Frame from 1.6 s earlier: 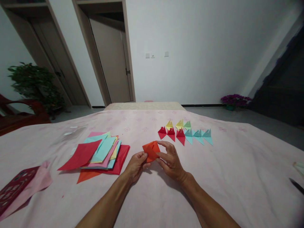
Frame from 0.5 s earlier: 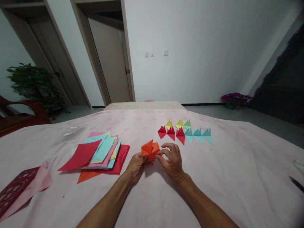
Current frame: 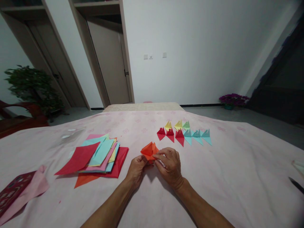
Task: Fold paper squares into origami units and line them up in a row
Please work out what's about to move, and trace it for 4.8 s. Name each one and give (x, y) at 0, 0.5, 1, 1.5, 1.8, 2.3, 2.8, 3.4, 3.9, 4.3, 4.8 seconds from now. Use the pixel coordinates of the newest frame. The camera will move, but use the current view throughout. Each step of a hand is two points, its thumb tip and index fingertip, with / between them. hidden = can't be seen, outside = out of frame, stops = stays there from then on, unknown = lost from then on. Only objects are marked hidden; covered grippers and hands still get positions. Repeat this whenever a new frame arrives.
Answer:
orange folded origami paper: (150, 152) (151, 153) (150, 154) (150, 155) (150, 155) (151, 156) (154, 160) (148, 152) stops
left hand: (149, 157)/(151, 157) (152, 159)/(153, 156) (152, 158)/(153, 154) (152, 158)/(152, 154) (152, 159)/(153, 155) (153, 160)/(154, 158) (156, 163)/(157, 162) (148, 155)/(147, 149) (147, 154)/(146, 146) (147, 154)/(148, 147) (147, 153)/(151, 148)
right hand: (156, 159)/(154, 157) (156, 159)/(153, 156) (157, 156)/(158, 149) (158, 151)/(156, 149) (156, 151)/(154, 153) (157, 151)/(157, 152) (159, 150)/(159, 143) (151, 159)/(153, 149) (152, 160)/(153, 148) (152, 161)/(153, 147) (150, 163)/(155, 143)

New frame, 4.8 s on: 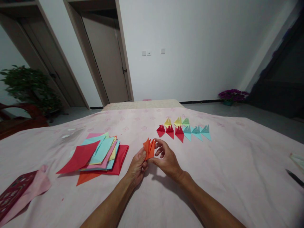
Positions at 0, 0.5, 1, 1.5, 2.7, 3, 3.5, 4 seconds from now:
left hand: (147, 150)/(151, 145) (146, 150)/(150, 148) (149, 152)/(151, 149) (148, 153)/(149, 149) (151, 155)/(150, 152) (151, 156)/(150, 153) (152, 157)/(154, 154) (152, 156)/(154, 156)
right hand: (150, 159)/(155, 140) (152, 154)/(152, 156) (156, 149)/(155, 153) (156, 153)/(154, 152) (154, 155)/(152, 155) (154, 156)/(150, 156) (154, 149)/(151, 152) (155, 151)/(154, 155)

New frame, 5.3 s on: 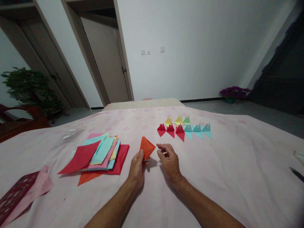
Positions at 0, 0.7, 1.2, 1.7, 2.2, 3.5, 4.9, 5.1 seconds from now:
left hand: (143, 150)/(148, 151) (145, 150)/(149, 153) (144, 150)/(148, 154) (147, 151)/(150, 155) (146, 150)/(151, 153) (151, 154)/(153, 156) stops
right hand: (159, 151)/(156, 146) (156, 155)/(153, 149) (158, 156)/(153, 151) (164, 157)/(157, 154) (157, 156)/(154, 155) (156, 155)/(154, 150) (157, 153)/(155, 146) (158, 152)/(156, 145)

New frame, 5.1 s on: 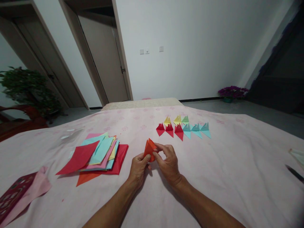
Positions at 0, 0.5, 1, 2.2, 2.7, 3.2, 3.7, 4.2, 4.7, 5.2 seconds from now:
left hand: (152, 155)/(153, 155) (152, 155)/(153, 157) (152, 155)/(153, 158) (146, 150)/(149, 152) (143, 149)/(147, 152) (144, 150)/(148, 153) (144, 150)/(148, 154) (144, 150)/(148, 153) (146, 150)/(148, 155) (149, 152)/(152, 151)
right hand: (157, 152)/(155, 144) (156, 147)/(154, 148) (156, 148)/(155, 152) (158, 145)/(155, 142) (153, 156)/(152, 148) (152, 156)/(152, 148) (150, 158)/(153, 146) (150, 159)/(155, 150) (154, 154)/(153, 156) (156, 150)/(154, 154)

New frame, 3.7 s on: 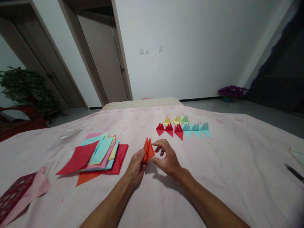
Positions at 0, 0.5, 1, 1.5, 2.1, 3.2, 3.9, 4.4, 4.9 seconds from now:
left hand: (144, 150)/(148, 153) (144, 150)/(148, 153) (146, 150)/(148, 155) (148, 152)/(152, 151) (150, 155)/(154, 149) (151, 156)/(154, 152) (152, 156)/(156, 152) (148, 152)/(151, 148) (150, 153)/(152, 149)
right hand: (150, 158)/(153, 146) (150, 159)/(155, 150) (154, 154)/(153, 156) (155, 150)/(154, 154) (155, 158)/(154, 158) (156, 153)/(154, 155) (157, 152)/(155, 150) (156, 153)/(150, 151) (154, 152)/(151, 151)

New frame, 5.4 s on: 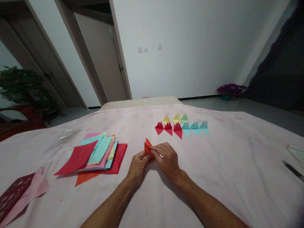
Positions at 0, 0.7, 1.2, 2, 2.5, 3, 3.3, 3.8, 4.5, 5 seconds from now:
orange folded origami paper: (148, 148) (150, 152) (150, 152) (150, 153) (151, 154) (150, 154) (149, 155) (144, 151) (146, 151) (148, 152)
left hand: (152, 154)/(154, 151) (154, 157)/(156, 157) (153, 157)/(154, 152) (152, 155)/(154, 153) (154, 157)/(156, 156) (152, 155)/(154, 154) (151, 154)/(154, 154) (145, 150)/(148, 148) (147, 153)/(149, 148) (148, 156)/(145, 153)
right hand: (152, 150)/(150, 149) (154, 150)/(151, 148) (153, 150)/(152, 152) (154, 146)/(152, 149) (154, 149)/(153, 152) (151, 151)/(151, 152) (152, 152)/(152, 153) (151, 153)/(151, 152) (151, 153)/(149, 154) (156, 152)/(153, 154)

